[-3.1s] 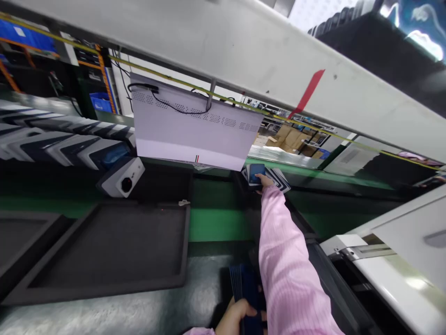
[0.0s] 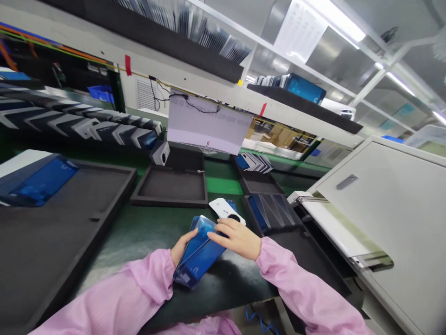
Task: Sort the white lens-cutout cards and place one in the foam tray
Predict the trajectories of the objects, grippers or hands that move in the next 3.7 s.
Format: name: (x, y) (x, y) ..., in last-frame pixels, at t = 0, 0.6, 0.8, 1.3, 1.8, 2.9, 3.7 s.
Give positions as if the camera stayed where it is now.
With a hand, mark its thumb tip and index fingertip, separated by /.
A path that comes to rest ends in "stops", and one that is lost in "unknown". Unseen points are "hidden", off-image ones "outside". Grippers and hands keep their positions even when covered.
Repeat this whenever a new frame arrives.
thick stack of white lens-cutout cards with blue backs: (201, 251) (197, 258) (202, 242) (203, 237) (194, 229) (187, 232) (183, 236)
small bunch of white cards with blue backs: (227, 211) (227, 211) (227, 211) (227, 211) (220, 210) (242, 198) (213, 222)
left hand: (201, 228)/(212, 237) (204, 265)/(210, 240) (205, 263)/(202, 223) (204, 254)/(196, 219) (199, 246)/(188, 216) (187, 230)/(202, 233) (183, 224)/(194, 230)
right hand: (224, 237)/(209, 231) (217, 232)/(216, 212) (209, 267)/(224, 209) (214, 246)/(220, 208) (226, 234)/(227, 214) (252, 203)/(254, 198) (221, 244)/(221, 232)

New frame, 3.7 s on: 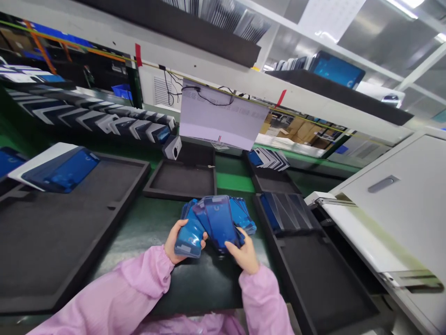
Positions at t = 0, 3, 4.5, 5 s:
thick stack of white lens-cutout cards with blue backs: (190, 233) (222, 220) (202, 247) (203, 244)
right hand: (228, 244)/(229, 233) (212, 235)/(215, 212) (219, 220)/(208, 222) (215, 250)/(206, 223)

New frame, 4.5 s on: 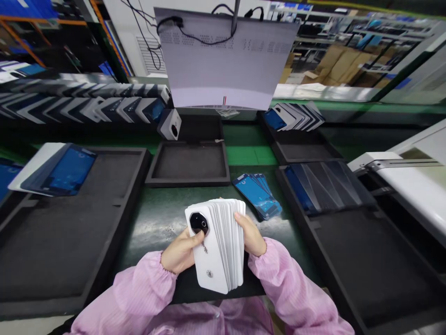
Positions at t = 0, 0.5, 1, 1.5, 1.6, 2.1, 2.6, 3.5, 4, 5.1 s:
thick stack of white lens-cutout cards with blue backs: (217, 245) (215, 246) (215, 248) (210, 235) (211, 236) (211, 239) (210, 238) (212, 240) (212, 241) (203, 244)
white lens-cutout card: hidden hidden hidden hidden hidden hidden hidden (231, 212) (264, 215) hidden
left hand: (205, 232)/(212, 216) (199, 232)/(207, 229) (198, 243)/(210, 233) (203, 237)/(200, 213) (204, 237)/(201, 213) (209, 233)/(208, 214) (209, 233)/(207, 214) (208, 231)/(211, 216) (206, 232)/(211, 220) (202, 233)/(206, 219)
right hand: (234, 212)/(221, 211) (231, 257)/(216, 218) (232, 264)/(216, 229) (233, 220)/(237, 207) (233, 217)/(233, 214) (232, 212)/(231, 213) (230, 211)/(229, 212) (232, 210)/(232, 214) (281, 203)/(280, 206) (238, 208)/(235, 206)

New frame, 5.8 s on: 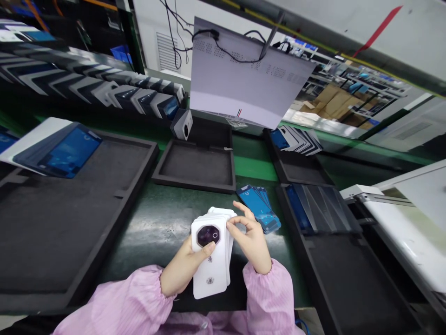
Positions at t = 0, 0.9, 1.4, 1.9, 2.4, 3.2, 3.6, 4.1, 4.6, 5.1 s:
thick stack of white lens-cutout cards with blue backs: (211, 253) (214, 253) (204, 245) (203, 247) (190, 217) (156, 213) (150, 219) (152, 230) (202, 215) (210, 245)
white lens-cutout card: hidden hidden hidden hidden (190, 266) (191, 249) (192, 259) (208, 160) (208, 168) (208, 168)
white lens-cutout card: hidden (284, 222) (245, 241) (233, 257) (212, 283) (210, 250) (212, 253) (213, 167) (209, 174) (209, 174)
left hand: (216, 241)/(216, 224) (214, 239)/(216, 227) (201, 231)/(205, 222) (203, 234)/(207, 219) (190, 241)/(168, 196) (170, 216)/(162, 206) (155, 215)/(159, 203) (145, 226)/(164, 208) (206, 234)/(193, 205) (219, 257)/(215, 234)
right hand: (228, 223)/(228, 227) (307, 223)/(300, 210) (247, 219)/(256, 207) (232, 224)/(230, 215) (185, 246)/(208, 191) (209, 242)/(215, 213) (215, 238)/(219, 220) (219, 158)/(225, 157) (188, 244)/(217, 194) (227, 250)/(224, 214)

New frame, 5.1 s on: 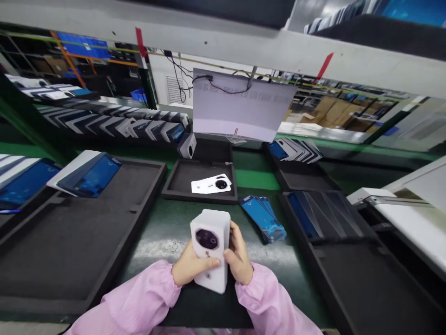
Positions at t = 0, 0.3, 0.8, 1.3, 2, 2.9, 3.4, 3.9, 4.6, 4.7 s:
thick stack of white lens-cutout cards with blue backs: (211, 249) (213, 266) (216, 265) (214, 262) (219, 276) (210, 260) (205, 267) (204, 235) (201, 239) (197, 246)
white lens-cutout card: hidden hidden hidden hidden hidden (237, 244) (210, 269) hidden hidden hidden
left hand: (220, 261)/(216, 241) (220, 289)/(221, 263) (221, 291)/(222, 267) (224, 289)/(215, 280) (224, 303)/(219, 274) (220, 266)/(217, 250) (209, 242)/(218, 237) (209, 252)/(200, 221) (202, 234)/(197, 217) (193, 229)/(187, 210)
right hand: (225, 251)/(223, 220) (237, 243)/(227, 223) (241, 243)/(238, 217) (240, 235)/(234, 215) (287, 227)/(261, 203) (237, 227)/(238, 225) (224, 236)/(226, 232) (203, 271)/(227, 213) (205, 259)/(210, 250) (203, 267)/(208, 257)

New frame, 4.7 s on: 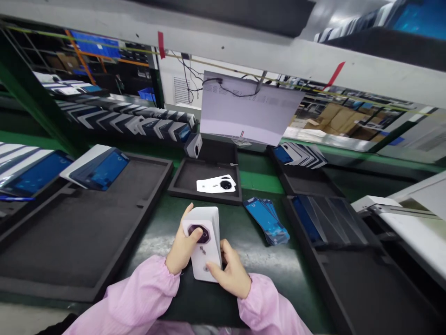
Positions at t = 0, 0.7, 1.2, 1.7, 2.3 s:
thick stack of white lens-cutout cards with blue backs: (203, 243) (201, 253) (202, 251) (202, 248) (207, 250)
left hand: (200, 226)/(194, 207) (201, 226)/(193, 212) (200, 228)/(193, 215) (199, 228)/(188, 208) (204, 238)/(210, 225)
right hand: (208, 264)/(213, 255) (205, 275)/(208, 260) (206, 275)/(209, 261) (208, 268)/(209, 253) (214, 262)/(205, 248)

